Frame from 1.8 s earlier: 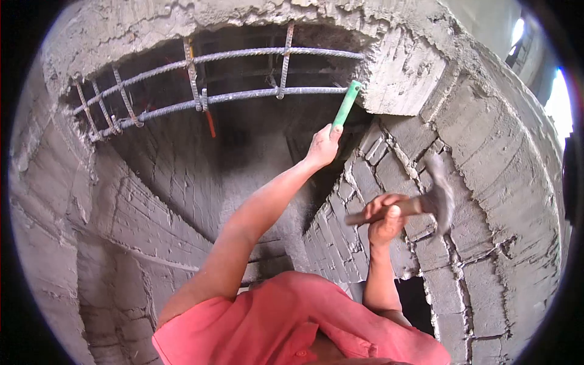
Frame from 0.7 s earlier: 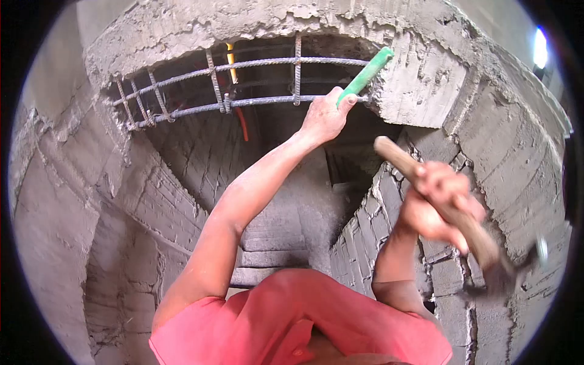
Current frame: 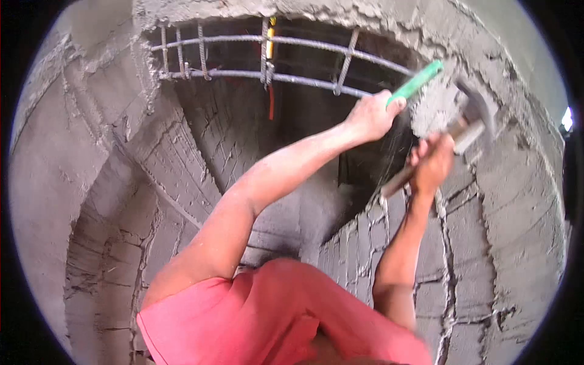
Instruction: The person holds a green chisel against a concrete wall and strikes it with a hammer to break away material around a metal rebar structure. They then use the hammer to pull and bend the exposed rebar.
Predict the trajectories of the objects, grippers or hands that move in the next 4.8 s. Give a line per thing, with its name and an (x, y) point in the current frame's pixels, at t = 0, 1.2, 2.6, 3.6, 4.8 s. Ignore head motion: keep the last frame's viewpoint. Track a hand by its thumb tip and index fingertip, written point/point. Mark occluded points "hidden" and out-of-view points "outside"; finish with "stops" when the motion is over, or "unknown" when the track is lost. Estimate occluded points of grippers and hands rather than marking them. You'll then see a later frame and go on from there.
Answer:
claw hammer with wooden handle: (436, 149) (503, 226) (432, 144) (419, 129) (431, 133)
right hand: (453, 138)/(431, 138) (493, 274)/(508, 212) (449, 150)/(432, 140) (417, 120)/(406, 131) (440, 129)/(420, 132)

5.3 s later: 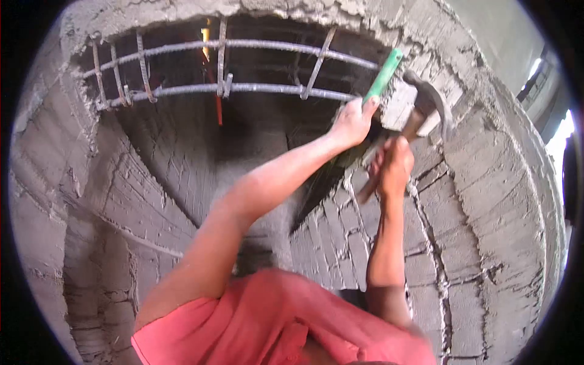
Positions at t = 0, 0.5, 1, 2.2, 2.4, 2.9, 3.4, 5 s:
green-handled chisel: (383, 77) (394, 84) (397, 92) (401, 86) (402, 88) (404, 85) (392, 86) (399, 78)
claw hammer with wooden handle: (401, 140) (430, 219) (425, 207) (431, 180) (427, 175) (419, 163) (398, 128) (453, 183)
left hand: (376, 95)/(367, 109) (387, 110)/(373, 123) (383, 102)/(364, 96) (383, 98)/(364, 90) (386, 99)/(366, 91) (389, 98)/(366, 88) (385, 100)/(360, 96) (387, 91)/(361, 87)
right hand: (404, 135)/(384, 146) (434, 227)/(415, 205) (434, 206)/(424, 195) (444, 191)/(427, 166) (440, 187)/(423, 161) (432, 175)/(415, 148) (414, 114)/(395, 120) (461, 196)/(447, 163)

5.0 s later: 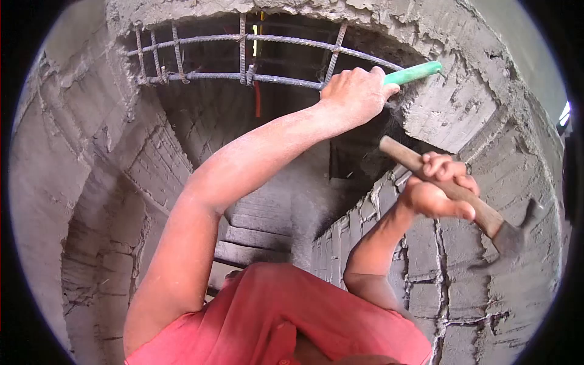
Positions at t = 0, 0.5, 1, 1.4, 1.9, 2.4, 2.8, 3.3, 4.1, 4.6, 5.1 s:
green-handled chisel: (411, 74) (410, 71) (407, 70) (376, 99) (365, 207) (403, 100) (398, 81) (394, 78) (392, 75) (386, 89) (401, 83)
claw hammer with wooden handle: (461, 195) (455, 174) (427, 149) (435, 224) (406, 215) (429, 214) (438, 224) (423, 205) (404, 137) (414, 167) (419, 174)
left hand: (396, 87)/(373, 83) (396, 83)/(374, 79) (392, 83)/(374, 80) (360, 114)/(343, 108) (345, 216)/(343, 204) (384, 118)/(371, 113) (382, 96)/(369, 93) (374, 92)/(359, 85) (373, 87)/(356, 80) (371, 102)/(356, 98) (391, 101)/(383, 103)
right hand: (469, 212)/(458, 171) (441, 175)/(446, 156) (444, 145)/(428, 134) (450, 223)/(440, 199) (407, 200)/(406, 189) (443, 234)/(429, 193) (452, 246)/(443, 205) (428, 230)/(427, 183) (417, 135)/(395, 127) (419, 164)/(403, 152) (405, 177)/(412, 155)

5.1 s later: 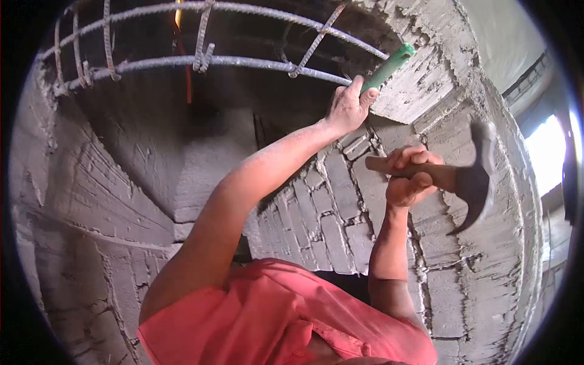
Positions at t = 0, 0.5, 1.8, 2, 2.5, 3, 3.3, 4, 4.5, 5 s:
green-handled chisel: (386, 70) (388, 68) (395, 83) (403, 81) (397, 75) (399, 72) (403, 72) stops
claw hammer with wooden handle: (433, 175) (441, 143) (409, 180) (428, 176) (426, 161) (415, 132) (456, 177) (438, 143) (463, 176) (480, 191)
left hand: (378, 89)/(362, 87) (380, 90)/(368, 92) (389, 105)/(370, 102) (395, 98)/(376, 95) (391, 92)/(365, 87) (393, 88)/(372, 89) stops
right hand: (429, 183)/(417, 154) (441, 141)/(419, 133) (421, 182)/(401, 170) (442, 181)/(418, 163) (433, 160)/(414, 142) (425, 126)/(410, 132) (457, 157)/(437, 146) (448, 140)/(427, 134) (472, 184)/(454, 161) (487, 200)/(472, 169)

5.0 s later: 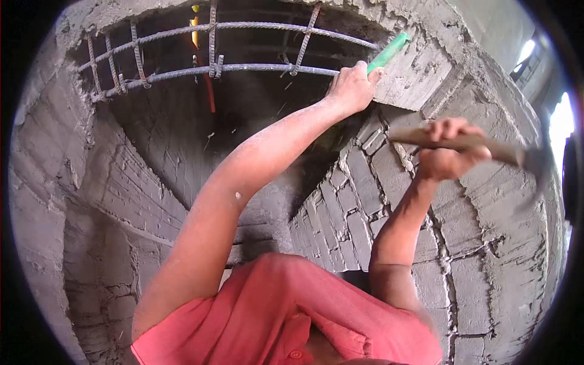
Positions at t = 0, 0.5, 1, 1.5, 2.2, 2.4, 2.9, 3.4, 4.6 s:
green-handled chisel: (386, 55) (388, 53) (387, 53) (389, 52) (378, 57) (371, 57) stops
claw hammer with wooden handle: (473, 146) (485, 162) (492, 171) (501, 175) (470, 173) (414, 120) (455, 162) (478, 167) (450, 163)
left hand: (380, 69)/(363, 74) (380, 67)/(363, 73) (381, 68)/(363, 74) (381, 67)/(365, 74) (367, 71)/(348, 75) (362, 71)/(345, 74) (363, 67)/(343, 69) stops
right hand: (482, 154)/(460, 125) (487, 174)/(473, 132) (490, 171)/(479, 130) (505, 198)/(487, 149) (484, 212)/(484, 166) (418, 121)/(394, 110) (463, 187)/(455, 144) (485, 195)/(480, 154) (461, 176)/(454, 147)

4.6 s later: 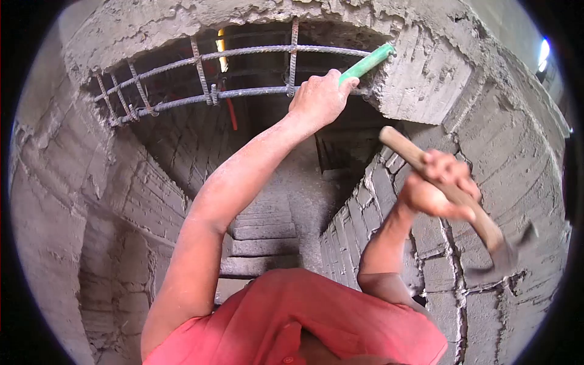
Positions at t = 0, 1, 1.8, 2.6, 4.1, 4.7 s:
claw hammer with wooden handle: (456, 195) (483, 198) (411, 126) (490, 184) (374, 112) (397, 125)
left hand: (354, 80)/(337, 82) (355, 78)/(333, 84) (355, 84)/(339, 89) (352, 82)/(343, 88) (344, 84)/(336, 91) (353, 83)/(344, 94)
right hand: (469, 211)/(463, 174) (486, 229)/(488, 171) (414, 142)/(404, 128) (516, 227)/(503, 168) (382, 112)/(380, 116) (412, 110)/(399, 117)

